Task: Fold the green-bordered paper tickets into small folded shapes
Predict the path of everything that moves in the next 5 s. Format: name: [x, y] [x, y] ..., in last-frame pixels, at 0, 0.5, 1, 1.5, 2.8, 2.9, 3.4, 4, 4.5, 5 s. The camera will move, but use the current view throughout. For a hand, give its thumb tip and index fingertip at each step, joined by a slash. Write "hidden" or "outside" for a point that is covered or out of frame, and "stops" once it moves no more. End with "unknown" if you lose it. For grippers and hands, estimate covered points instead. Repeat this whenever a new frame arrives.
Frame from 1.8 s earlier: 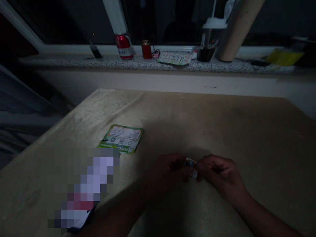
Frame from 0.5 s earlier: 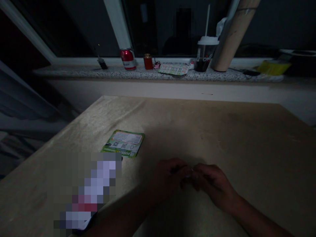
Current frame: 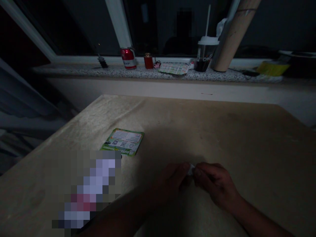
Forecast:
small folded paper ticket: [191, 170] [190, 173] [190, 174] [190, 172] [191, 166] [192, 166] [191, 171] [192, 177] [191, 179] [190, 172]
left hand: [187, 162]/[188, 183] [193, 172]/[194, 192] [191, 168]/[189, 191] [190, 165]/[196, 193] [189, 168]/[188, 176] [190, 167]/[188, 174] [193, 173]/[190, 178] [194, 177]/[189, 178] [192, 171]/[189, 176] [186, 162]/[184, 170]
right hand: [195, 170]/[198, 186] [194, 169]/[194, 187] [191, 174]/[200, 192] [195, 167]/[198, 188] [192, 172]/[195, 183] [192, 171]/[194, 182] [193, 174]/[190, 185] [193, 185]/[189, 197] [190, 175]/[194, 188] [193, 167]/[197, 180]

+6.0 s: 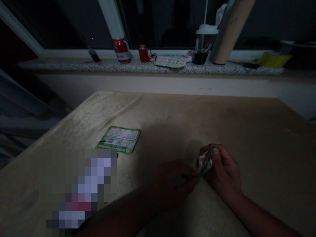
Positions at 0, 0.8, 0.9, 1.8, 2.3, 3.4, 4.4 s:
small folded paper ticket: [204, 161] [199, 174] [199, 175] [196, 155] [187, 162] [184, 166] [189, 171]
left hand: [199, 181]/[198, 183] [195, 175]/[193, 180] [195, 176]/[193, 182] [194, 165]/[189, 169] [186, 163]/[181, 153] [187, 170]/[188, 170] [192, 172]/[192, 177]
right hand: [212, 149]/[204, 155] [201, 157]/[196, 164] [201, 157]/[196, 164] [192, 161]/[194, 169] [193, 167]/[193, 151] [194, 171]/[191, 171] [194, 175]/[190, 179]

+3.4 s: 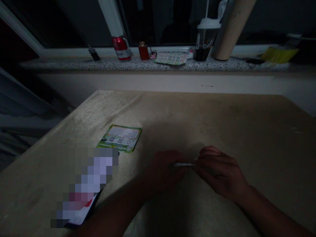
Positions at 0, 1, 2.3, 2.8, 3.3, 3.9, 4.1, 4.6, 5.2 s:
small folded paper ticket: [185, 165] [190, 169] [193, 170] [193, 167] [190, 162] [188, 160] [187, 159] [187, 155] [188, 156]
left hand: [188, 169]/[189, 169] [193, 170]/[193, 175] [191, 173]/[190, 181] [189, 164]/[190, 180] [186, 161]/[188, 174] [183, 155]/[178, 145] [186, 158]/[178, 141] [189, 165]/[183, 148] [186, 166]/[186, 158]
right hand: [195, 170]/[191, 169] [195, 173]/[191, 178] [194, 175]/[196, 185] [198, 169]/[198, 188] [199, 165]/[198, 183] [197, 165]/[188, 163] [192, 167]/[187, 161] [190, 167]/[189, 162] [190, 169]/[188, 168]

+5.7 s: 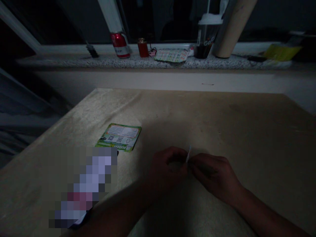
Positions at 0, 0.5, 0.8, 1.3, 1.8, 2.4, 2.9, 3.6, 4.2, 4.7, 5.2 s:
small folded paper ticket: [189, 156] [188, 156] [188, 156] [186, 157] [186, 157] [189, 159] [191, 158] [191, 156] [193, 157] [197, 171] [199, 174]
left hand: [187, 166]/[188, 158] [187, 165]/[187, 158] [188, 165]/[187, 158] [187, 167]/[184, 163] [187, 168]/[184, 164] [184, 167]/[182, 165] [188, 162]/[183, 158] [187, 161]/[182, 158] [187, 166]/[186, 166] [190, 173]/[196, 168] [197, 192]/[204, 174]
right hand: [191, 167]/[188, 168] [191, 168]/[192, 169] [191, 168]/[191, 168] [191, 169]/[191, 168] [193, 170]/[192, 167] [190, 169]/[194, 169] [199, 164]/[195, 169] [197, 162]/[192, 161] [191, 168]/[189, 171] [198, 168]/[199, 171] [200, 167]/[200, 166]

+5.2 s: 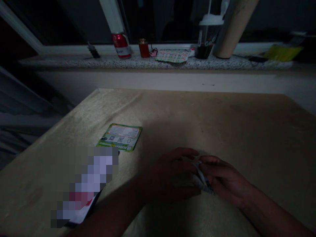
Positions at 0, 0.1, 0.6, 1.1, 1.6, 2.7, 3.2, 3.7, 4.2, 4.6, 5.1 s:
small folded paper ticket: [200, 174] [201, 175] [189, 162] [190, 161] [190, 160] [185, 161] [160, 132] [155, 135] [156, 129] stops
left hand: [198, 193]/[205, 175] [199, 192]/[205, 175] [190, 161]/[190, 160] [196, 167]/[193, 162] [191, 167]/[194, 160] [181, 157]/[183, 164] [143, 131]/[137, 123] [106, 142]/[113, 138] [99, 153]/[110, 145] [95, 155]/[106, 146] [97, 157]/[110, 146]
right hand: [201, 167]/[201, 167] [200, 166]/[199, 166] [194, 164]/[193, 163] [193, 164]/[198, 173] [196, 162]/[197, 161] [186, 164]/[183, 162] [161, 136]/[161, 137] [157, 129]/[159, 131] [132, 151]/[131, 148] [133, 153]/[135, 152] [134, 151]/[139, 152]

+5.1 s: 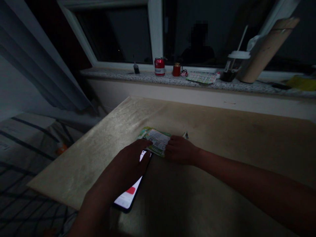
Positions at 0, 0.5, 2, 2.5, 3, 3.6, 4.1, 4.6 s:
green-bordered paper ticket: [157, 142] [163, 142] [160, 141] [175, 135] [213, 150] [242, 166] [238, 172] [244, 175]
left hand: [147, 151]/[152, 144] [150, 150]/[153, 143] [150, 160]/[151, 151] [156, 160]/[162, 155] [169, 153]/[174, 145] [213, 151]/[211, 155] [215, 158]/[213, 162] [216, 162]/[215, 165]
right hand: [166, 153]/[168, 155] [168, 150]/[171, 151] [162, 149]/[175, 143] [175, 126]/[190, 131] [225, 131]/[237, 147] [268, 146]/[261, 164] [240, 171]/[239, 164] [258, 176]/[238, 155]

